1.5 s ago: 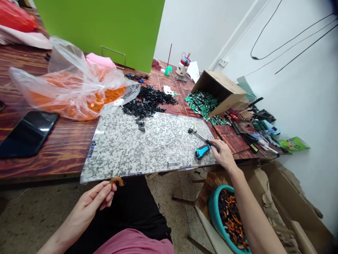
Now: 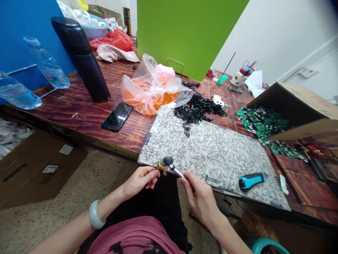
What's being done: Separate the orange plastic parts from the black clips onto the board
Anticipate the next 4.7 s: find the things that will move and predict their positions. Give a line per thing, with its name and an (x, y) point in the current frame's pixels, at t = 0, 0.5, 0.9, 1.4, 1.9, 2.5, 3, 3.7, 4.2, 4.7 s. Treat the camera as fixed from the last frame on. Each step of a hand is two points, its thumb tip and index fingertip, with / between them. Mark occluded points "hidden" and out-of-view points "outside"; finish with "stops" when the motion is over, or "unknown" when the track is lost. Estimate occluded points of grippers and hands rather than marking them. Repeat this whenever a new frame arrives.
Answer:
orange and black plastic clip: (161, 169) (161, 169) (163, 174) (166, 177) (180, 189) hidden hidden hidden hidden hidden
small mallet with black handle: (189, 181) (198, 183) (260, 165) stops
black plastic clip: (187, 131) (187, 131) (187, 131) (187, 131) (187, 131) (187, 131) (187, 131) (187, 131) (186, 128) (173, 160)
left hand: (161, 172)/(159, 178) (161, 172)/(159, 178) (161, 178)/(163, 182) (162, 180)/(167, 177) (173, 192)/(176, 194) (176, 202)/(178, 191) (172, 198)/(173, 196) (160, 186)/(165, 185) (174, 179)/(178, 178) (177, 163)/(177, 168)
right hand: (188, 182)/(183, 177) (194, 182)/(190, 178) (246, 155)/(246, 155) (247, 154)/(247, 153) (182, 194)/(179, 187) (256, 241)/(254, 238) (284, 242)/(289, 239) (211, 141)/(209, 143) (186, 134)/(187, 132) (179, 165)/(177, 161)

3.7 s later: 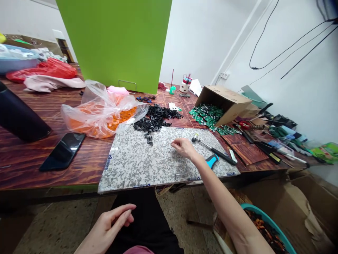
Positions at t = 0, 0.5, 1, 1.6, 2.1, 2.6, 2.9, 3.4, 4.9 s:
black plastic clip: (149, 140) (148, 141) (137, 177) (137, 175) (135, 171) stops
left hand: (131, 210)/(138, 207) (141, 195)/(148, 193) (139, 177)/(143, 182) (138, 176)/(141, 174) (134, 173)/(141, 169) (132, 175)/(141, 169) (135, 174)/(142, 178) (135, 173)/(143, 176) (134, 174)/(139, 180)
right hand: (172, 144)/(171, 147) (149, 146)/(150, 144) (143, 179)/(141, 176) (177, 157)/(178, 159) (148, 168)/(146, 169) (137, 180)/(133, 183) (138, 180)/(134, 185) (137, 181)/(132, 185) (138, 180)/(136, 184)

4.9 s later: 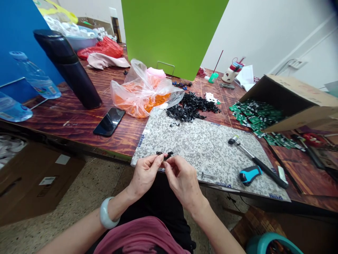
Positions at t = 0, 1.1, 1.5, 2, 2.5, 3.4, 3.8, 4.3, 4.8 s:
black plastic clip: (165, 155) (163, 168) (164, 168) (163, 169) (160, 172) (165, 169) (165, 170) (159, 162) (154, 155)
left hand: (164, 158)/(168, 165) (166, 171)/(166, 184) (163, 167)/(167, 172) (161, 168)/(165, 172) (162, 173)/(164, 182) (163, 169)/(166, 168) (163, 171)/(166, 179) (160, 172)/(160, 185) (150, 154)/(153, 163)
right hand: (167, 164)/(165, 168) (167, 172)/(171, 171) (168, 174)/(172, 166) (166, 175)/(166, 169) (164, 174)/(166, 180) (167, 174)/(166, 169) (169, 170)/(166, 171) (165, 170)/(163, 178) (180, 126)/(179, 123)

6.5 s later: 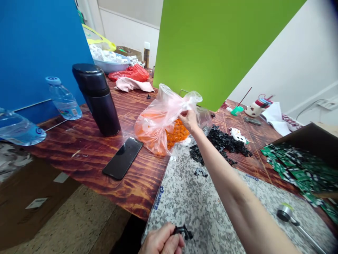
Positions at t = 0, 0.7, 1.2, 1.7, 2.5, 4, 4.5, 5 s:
black plastic clip: hidden (178, 204) (171, 129) (161, 112) (164, 223) outside outside outside
handful of orange plastic parts: hidden hidden hidden (187, 140) (194, 205) stops
right hand: (178, 113)/(179, 110) (167, 139)/(168, 131) (168, 134)/(169, 131) (183, 144)/(179, 135) (194, 158)/(191, 154) outside outside outside

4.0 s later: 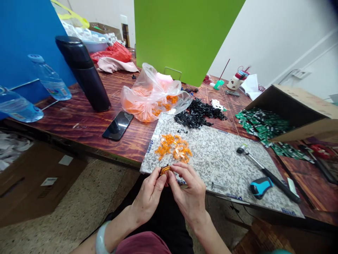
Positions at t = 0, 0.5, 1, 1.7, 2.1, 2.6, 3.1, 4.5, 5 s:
black plastic clip: (163, 171) (161, 173) (167, 181) (173, 187) (177, 200) hidden hidden hidden hidden
orange plastic part: (166, 169) (165, 172) (166, 184) (173, 191) hidden hidden hidden hidden hidden
left hand: (165, 176)/(170, 178) (162, 178)/(167, 184) (164, 189)/(169, 198) (167, 192)/(171, 196) (175, 205)/(175, 217) (181, 215)/(185, 211) (176, 215)/(179, 214) (183, 178)/(185, 182) (176, 179)/(181, 178)
right hand: (174, 173)/(169, 169) (171, 177)/(168, 170) (170, 186)/(168, 189) (172, 200)/(173, 185) (179, 204)/(177, 204) outside (274, 221)/(275, 212) (196, 175)/(192, 182) (232, 166)/(231, 167)

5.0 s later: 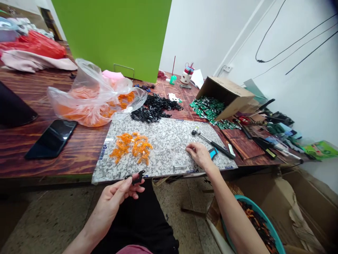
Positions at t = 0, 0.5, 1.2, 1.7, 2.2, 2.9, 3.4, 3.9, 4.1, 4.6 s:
black plastic clip: (137, 178) (137, 174) (138, 175) (139, 176) (136, 178) (129, 189) (133, 191) stops
left hand: (132, 178)/(140, 176) (134, 176)/(145, 178) (134, 179)/(144, 187) (137, 179)/(141, 191) (133, 182)/(139, 190) (133, 193)/(134, 208) (130, 190)/(136, 198) (129, 189)/(137, 191) stops
right hand: (189, 148)/(188, 150) (144, 184)/(142, 189) (143, 185)/(141, 191) (141, 187)/(140, 193) (139, 185)/(140, 190) (136, 192)/(144, 194) (136, 197)/(146, 192) (136, 196)/(140, 186) (137, 195)/(138, 185) (138, 195)/(137, 190)

